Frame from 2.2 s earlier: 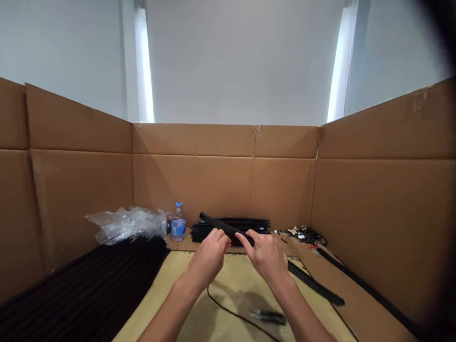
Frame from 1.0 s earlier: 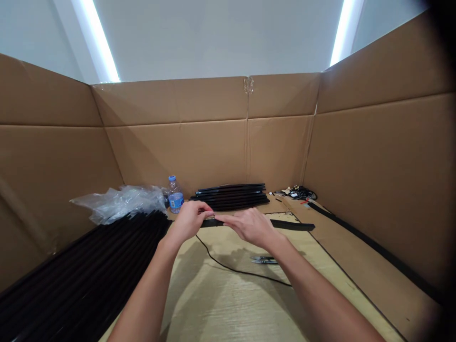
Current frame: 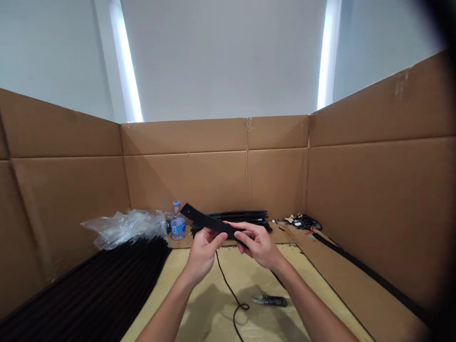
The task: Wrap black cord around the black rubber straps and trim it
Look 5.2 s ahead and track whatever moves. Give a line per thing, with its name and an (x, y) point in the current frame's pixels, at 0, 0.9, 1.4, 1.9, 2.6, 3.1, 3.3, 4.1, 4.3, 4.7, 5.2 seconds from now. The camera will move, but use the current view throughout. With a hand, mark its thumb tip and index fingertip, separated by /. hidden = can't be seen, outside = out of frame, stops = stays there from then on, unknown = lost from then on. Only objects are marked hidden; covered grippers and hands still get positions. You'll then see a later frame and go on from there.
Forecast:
long curved black strap: (241, 238) (239, 236) (234, 235) (232, 237) (237, 250) (240, 246) (241, 252) (243, 258) (242, 257) (242, 249) (245, 254)
thin black cord: (235, 298) (229, 295) (219, 294) (217, 293) (222, 295) (227, 295) (230, 296) (229, 301) (227, 302) (225, 304) (220, 295)
left hand: (228, 233)/(228, 224) (222, 228)/(218, 238) (220, 229)/(214, 235) (215, 229)/(205, 239) (223, 231)/(215, 234) (223, 235)/(217, 229) (223, 243)/(215, 234) (223, 245)/(218, 245) (222, 242)/(217, 240) (227, 235)/(227, 242) (219, 224)/(213, 240)
right hand: (235, 233)/(227, 224) (230, 232)/(225, 233) (229, 238)/(223, 223) (226, 243)/(230, 243) (224, 243)/(233, 242) (228, 246)/(229, 222) (227, 252)/(228, 228) (225, 257)/(234, 242) (225, 249)/(234, 229) (234, 236)/(240, 231) (235, 227)/(238, 227)

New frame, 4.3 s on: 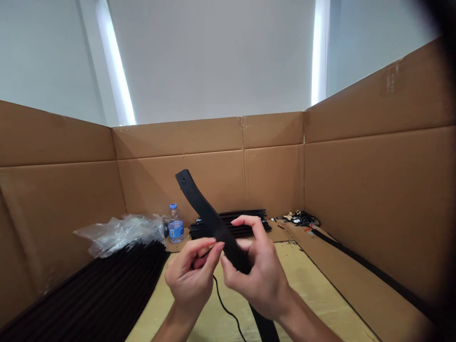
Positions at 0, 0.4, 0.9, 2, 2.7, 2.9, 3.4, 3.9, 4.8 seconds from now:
long curved black strap: (239, 260) (239, 251) (243, 256) (226, 271) (231, 261) (232, 254) (229, 264) (227, 261) (228, 268)
thin black cord: (224, 308) (223, 310) (218, 301) (222, 303) (218, 298) (217, 296) (216, 300) (218, 297) (223, 301)
left hand: (218, 245)/(213, 244) (223, 237)/(225, 244) (215, 226)/(209, 243) (204, 237)/(197, 243) (207, 230)/(197, 240) (205, 228)/(195, 238) (210, 244)/(205, 243) (210, 235)/(202, 239) (212, 248)/(204, 249)
right hand: (221, 253)/(230, 231) (230, 239)/(236, 233) (231, 229)/(235, 229) (222, 280)/(229, 264) (219, 257)/(228, 245) (227, 236)/(231, 241) (220, 281)/(229, 253) (216, 256)/(218, 240) (219, 272)/(225, 250)

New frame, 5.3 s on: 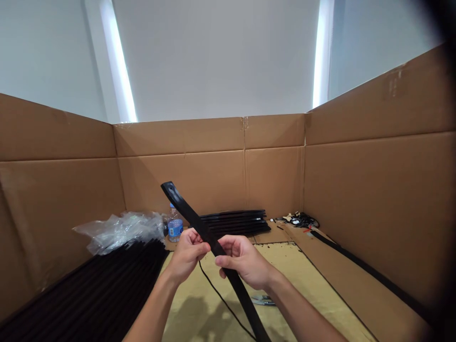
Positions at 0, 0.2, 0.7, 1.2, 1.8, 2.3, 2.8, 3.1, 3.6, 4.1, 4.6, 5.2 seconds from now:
long curved black strap: (228, 267) (231, 267) (229, 269) (228, 262) (226, 255) (230, 257) (234, 262) (237, 258) (238, 257) (228, 251) (229, 260) (230, 258)
thin black cord: (223, 300) (228, 294) (233, 302) (231, 297) (228, 277) (227, 278) (224, 279) (227, 279) (231, 277) (227, 266) (212, 263) (227, 277)
left hand: (213, 245)/(204, 247) (211, 238)/(202, 245) (213, 244)/(207, 246) (215, 241)/(205, 243) (213, 239)/(203, 242) (211, 233)/(198, 242) (219, 239)/(217, 240) (225, 234)/(220, 247) (224, 232)/(217, 247) (213, 233)/(208, 240) (218, 244)/(214, 246) (216, 232)/(207, 240)
right hand: (216, 263)/(215, 248) (220, 252)/(225, 244) (217, 277)/(222, 251) (218, 259)/(218, 238) (218, 256)/(220, 235) (218, 246)/(221, 240) (220, 246)/(226, 245) (228, 230)/(229, 245) (229, 228)/(230, 246) (222, 241)/(222, 242) (222, 241)/(227, 248) (220, 244)/(220, 236)

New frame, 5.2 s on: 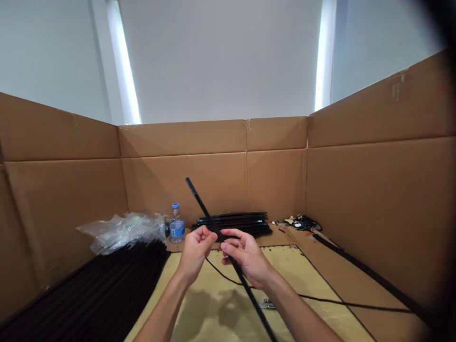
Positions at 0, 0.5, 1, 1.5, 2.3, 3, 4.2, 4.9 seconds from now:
thin black cord: (229, 279) (225, 268) (216, 259) (213, 257) (215, 257) (218, 260) (215, 257) (215, 261)
left hand: (218, 233)/(209, 241) (216, 233)/(206, 243) (216, 235)/(204, 243) (215, 233)/(205, 244) (218, 240)/(208, 244) (224, 241)/(212, 249) (216, 235)/(209, 244) (221, 245)/(215, 251)
right hand: (223, 246)/(222, 238) (226, 239)/(225, 240) (225, 243)/(226, 242) (223, 244)/(225, 242) (219, 252)/(219, 242) (228, 233)/(222, 249) (220, 246)/(224, 243) (226, 234)/(223, 251)

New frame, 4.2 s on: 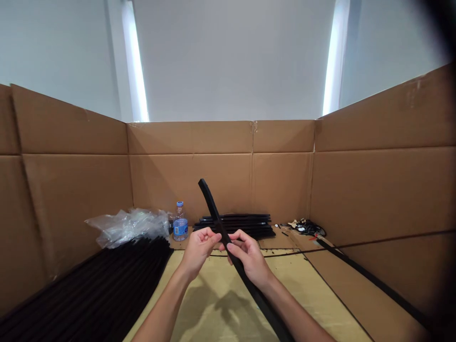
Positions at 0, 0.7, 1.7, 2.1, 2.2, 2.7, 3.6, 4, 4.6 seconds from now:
long curved black strap: (234, 258) (239, 261) (237, 262) (237, 261) (236, 262) (241, 293) (265, 313) (261, 320) (267, 325)
thin black cord: (219, 256) (220, 259) (219, 258) (219, 257) (221, 262) (225, 300) (221, 315) (203, 301) (193, 300)
left hand: (222, 234)/(214, 242) (227, 244)/(220, 250) (226, 239)/(215, 249) (223, 235)/(213, 246) (223, 242)/(214, 250) (229, 270)/(225, 281) (203, 280)/(205, 288) (177, 263)/(176, 263) (249, 322)/(245, 321)
right hand: (226, 245)/(229, 242) (233, 234)/(228, 250) (232, 236)/(231, 249) (230, 239)/(230, 244) (226, 246)/(226, 242) (233, 264)/(232, 278) (247, 268)/(249, 286) (243, 280)/(245, 297) (246, 278)/(248, 300)

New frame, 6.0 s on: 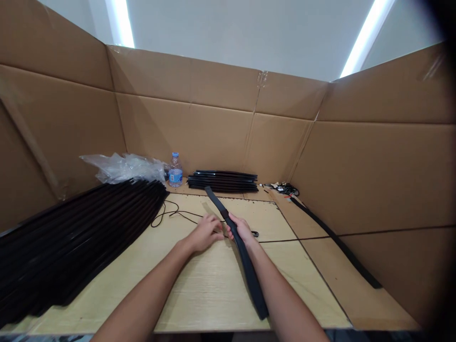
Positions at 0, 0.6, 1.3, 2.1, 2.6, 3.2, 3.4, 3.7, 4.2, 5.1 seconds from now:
thin black cord: (182, 214) (182, 213) (182, 216) (175, 214) (174, 214) (178, 212) (169, 212) (175, 213) stops
left hand: (221, 231)/(219, 230) (197, 217)/(197, 217) (177, 212)/(179, 210) (188, 215)/(188, 214) (202, 218)/(201, 221) (170, 209)/(170, 208) (190, 215)/(192, 214) (221, 229)/(220, 231) (203, 218)/(202, 218) (219, 219)/(219, 214)

